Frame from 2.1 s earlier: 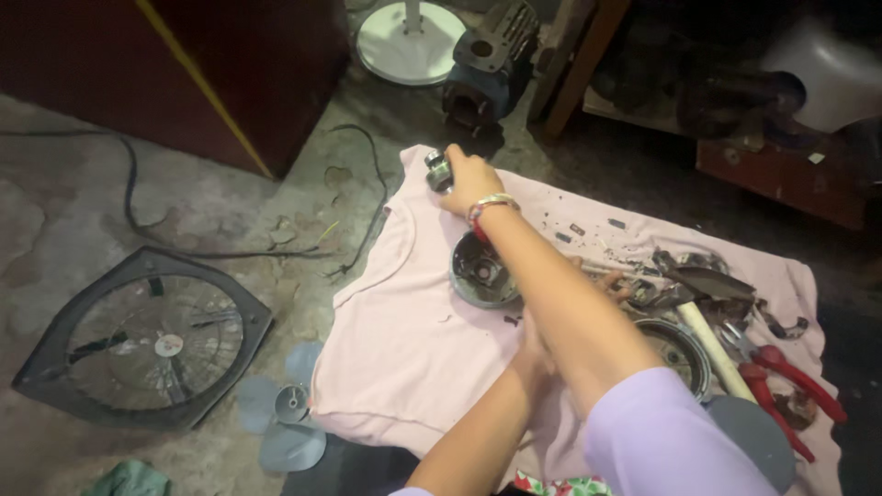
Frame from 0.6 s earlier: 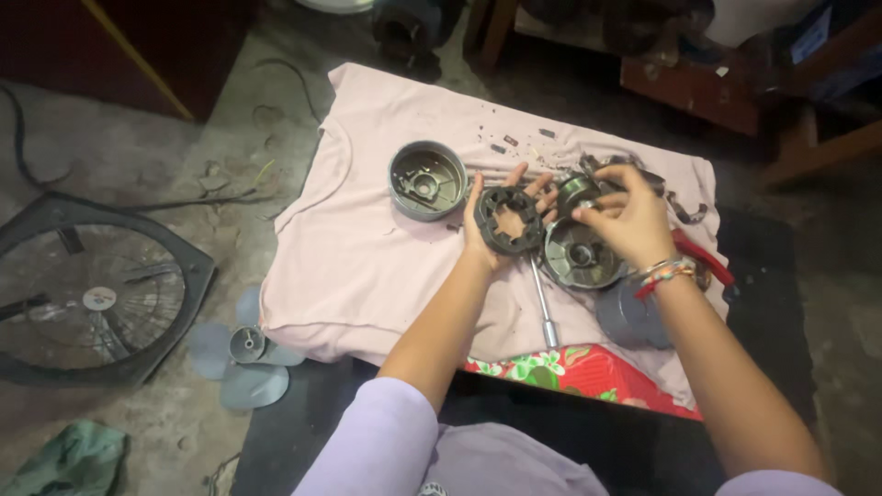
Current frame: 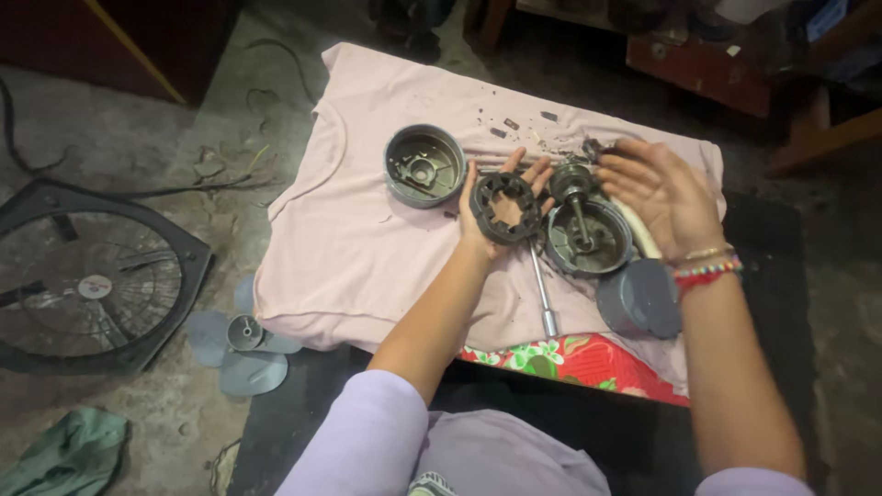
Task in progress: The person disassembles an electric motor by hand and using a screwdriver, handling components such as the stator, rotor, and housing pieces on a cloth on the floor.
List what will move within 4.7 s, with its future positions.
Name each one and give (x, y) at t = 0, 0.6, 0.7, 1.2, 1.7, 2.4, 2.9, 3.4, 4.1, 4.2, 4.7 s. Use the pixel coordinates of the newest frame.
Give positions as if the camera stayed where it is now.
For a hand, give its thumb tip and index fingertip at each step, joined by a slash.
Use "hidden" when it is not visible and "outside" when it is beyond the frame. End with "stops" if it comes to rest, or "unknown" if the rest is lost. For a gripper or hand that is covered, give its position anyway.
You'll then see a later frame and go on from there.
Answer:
metal rotor with shaft: (573, 186) (573, 186) (573, 186) (573, 186) (565, 200) (591, 200) (589, 208) (596, 209) (600, 207) (598, 204) (606, 208)
dark slotted stator ring: (506, 208) (502, 207) (502, 206) (500, 204) (508, 224) (492, 245) (508, 253) (511, 252) (506, 266) (505, 269) (538, 250)
shallow gray motor end cover: (588, 237) (588, 237) (588, 237) (585, 230) (606, 228) (640, 223) (642, 223) (653, 212) (651, 211) (650, 209) (657, 208)
left hand: (468, 162)/(522, 148) (466, 160)/(520, 146) (464, 161)/(520, 146) (463, 159)/(518, 144) (478, 167)/(531, 155) (486, 220)/(500, 170) (507, 228)/(521, 175) (512, 226)/(517, 181) (523, 292)/(519, 234) (517, 308)/(516, 232) (549, 288)/(561, 213)
right hand: (662, 148)/(623, 144) (624, 199)/(633, 167) (609, 219)/(634, 183) (624, 217)/(626, 208) (642, 210)/(643, 198) (676, 212)/(743, 158) (683, 202)/(719, 155) (692, 187)/(702, 144) (697, 189)/(710, 151) (697, 190)/(706, 156) (702, 190)/(685, 174)

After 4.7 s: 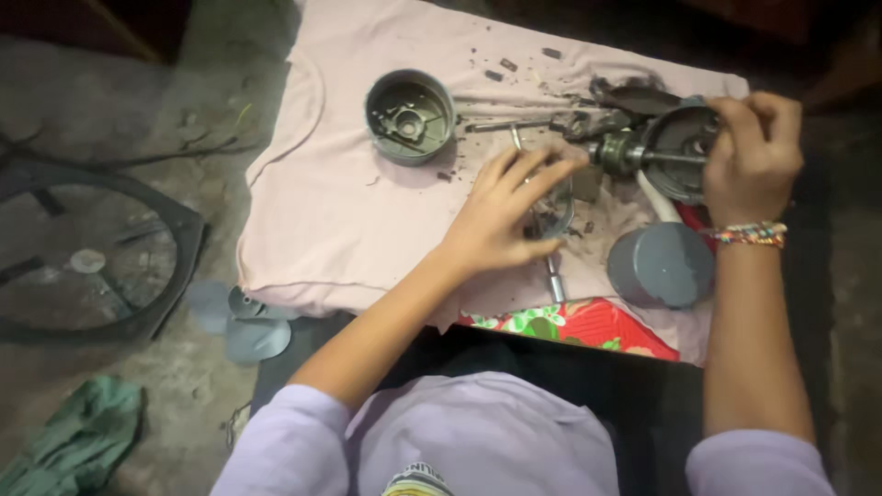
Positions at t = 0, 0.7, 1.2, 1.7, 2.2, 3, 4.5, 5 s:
metal rotor with shaft: (623, 153) (634, 143) (611, 169) (608, 174) (615, 182) (629, 160) hidden hidden
dark slotted stator ring: (543, 204) (514, 168) (514, 168) (514, 168) (514, 168) (514, 168) (565, 142) (586, 121)
shallow gray motor end cover: (686, 153) (686, 140) (661, 157) (653, 168) (672, 142) (745, 153) (472, 181) (509, 136)
left hand: (554, 245)/(570, 161) (602, 227)/(615, 144) (597, 191)/(602, 140) (591, 188)/(609, 128) (582, 203)/(622, 124) (653, 206)/(639, 155) (458, 176)/(453, 133) (477, 135)/(498, 84)
right hand: (736, 127)/(719, 109) (738, 117)/(708, 102) (699, 118)/(695, 99) (688, 139)/(682, 127) (729, 103)/(727, 99) (817, 140)/(806, 130) (541, 175)/(589, 80) (551, 151)/(578, 67)

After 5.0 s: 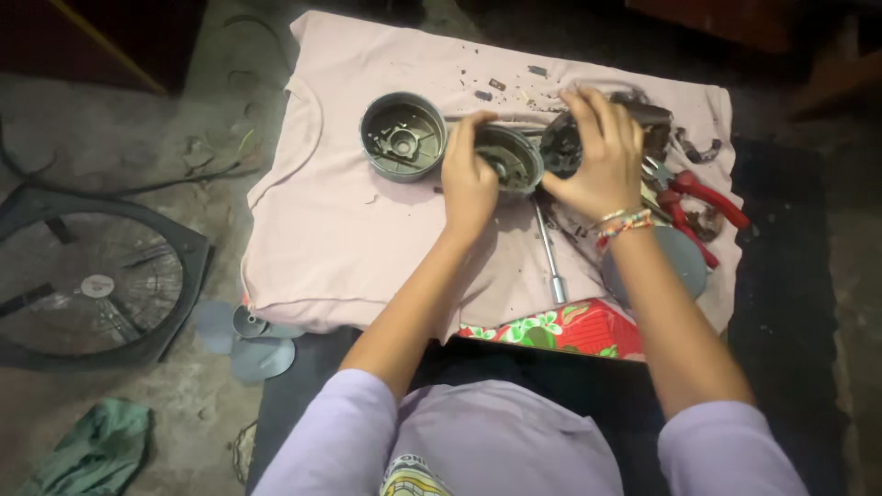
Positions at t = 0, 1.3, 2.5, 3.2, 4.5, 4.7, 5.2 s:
dark slotted stator ring: (572, 145) (585, 109) stops
deep gray motor housing cup: (404, 135) (411, 118) (484, 76) (483, 57) (480, 74) (481, 90) (473, 82)
shallow gray motor end cover: (503, 161) (516, 124) (499, 163) stops
left hand: (473, 162)/(489, 115) (447, 160)/(377, 54) (508, 121)/(498, 0) (497, 114)/(503, 8) (494, 120)/(459, 35) (503, 134)/(456, 41) (503, 129)/(445, 37)
right hand: (545, 173)/(564, 96) (522, 170)/(515, 115) (482, 81)/(474, 46) (473, 71)/(474, 50) (457, 90)/(458, 72) (489, 48)/(488, 38) (505, 177)/(502, 164)

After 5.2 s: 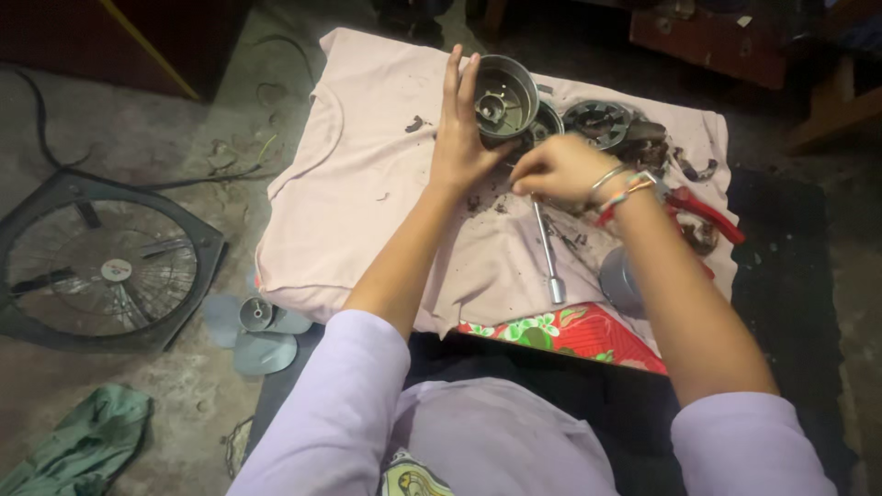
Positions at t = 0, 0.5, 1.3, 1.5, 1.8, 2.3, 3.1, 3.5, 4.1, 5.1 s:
left hand: (522, 145)/(475, 57) (525, 145)/(471, 58) (514, 152)/(459, 69) (513, 154)/(463, 70) (513, 150)/(462, 70) (514, 147)/(456, 70) (515, 151)/(479, 80) (509, 150)/(482, 80) (502, 153)/(488, 82) (515, 151)/(464, 76)
right hand: (523, 189)/(520, 178) (526, 174)/(513, 161) (475, 117)/(475, 100) (478, 114)/(476, 101) (510, 126)/(514, 114) (517, 172)/(519, 165) (483, 93)/(500, 97) (485, 87)/(503, 88) (495, 100)/(494, 91) (533, 221)/(526, 211)

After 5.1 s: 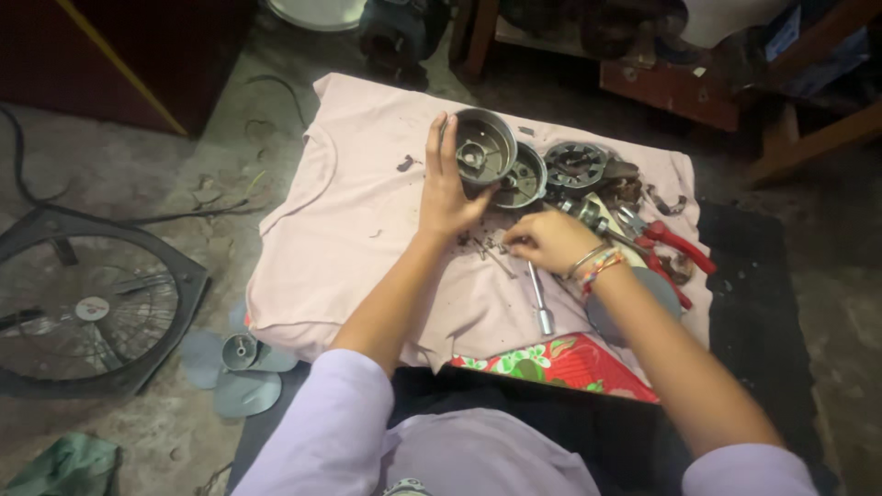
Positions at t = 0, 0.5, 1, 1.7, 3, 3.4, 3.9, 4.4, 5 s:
dark slotted stator ring: (575, 165) (575, 165) (575, 165) (573, 165) (442, 191) (436, 177) (435, 158) (432, 157) (434, 151)
deep gray motor housing cup: (480, 146) (491, 155) (436, 154) (450, 202) (441, 205) (436, 192) (433, 172) (432, 169) (431, 163)
left hand: (495, 185)/(447, 117) (499, 197)/(454, 123) (468, 175)/(374, 122) (457, 244)/(428, 151) (462, 244)/(411, 145) (456, 223)/(407, 136) (458, 216)/(399, 122) (457, 209)/(390, 118) (458, 203)/(390, 115)
right hand: (514, 251)/(507, 241) (529, 226)/(524, 215) (563, 181)/(569, 162) (558, 195)/(575, 129) (444, 227)/(433, 138) (438, 216)/(425, 133) (433, 199)/(433, 110) (421, 186)/(444, 108) (422, 179)/(451, 112)

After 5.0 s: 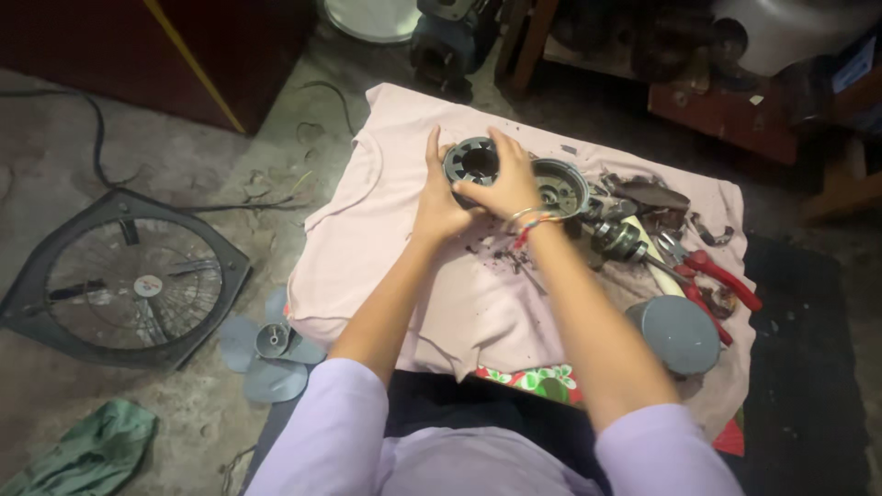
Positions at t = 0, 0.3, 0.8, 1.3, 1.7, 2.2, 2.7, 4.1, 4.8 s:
dark slotted stator ring: (473, 163) (471, 166) (478, 162) (474, 163) (493, 150) (545, 187) (516, 158) (637, 188) (640, 194)
deep gray motor housing cup: (470, 174) (468, 176) (468, 177) (467, 175) (471, 177) (473, 174) (471, 175) (453, 171) (485, 202)
left hand: (493, 214)/(434, 126) (486, 216)/(433, 128) (489, 211)/(430, 127) (488, 211)/(431, 126) (492, 208)/(433, 126) (485, 209)/(435, 127) (487, 212)/(438, 131) (431, 172)/(446, 167) (462, 222)/(510, 232)
right hand: (458, 189)/(492, 127) (468, 200)/(484, 124) (462, 184)/(500, 134) (459, 192)/(492, 141) (473, 167)/(520, 118) (528, 204)/(574, 154) (496, 183)/(543, 133) (618, 187)/(675, 128) (619, 209)/(645, 182)

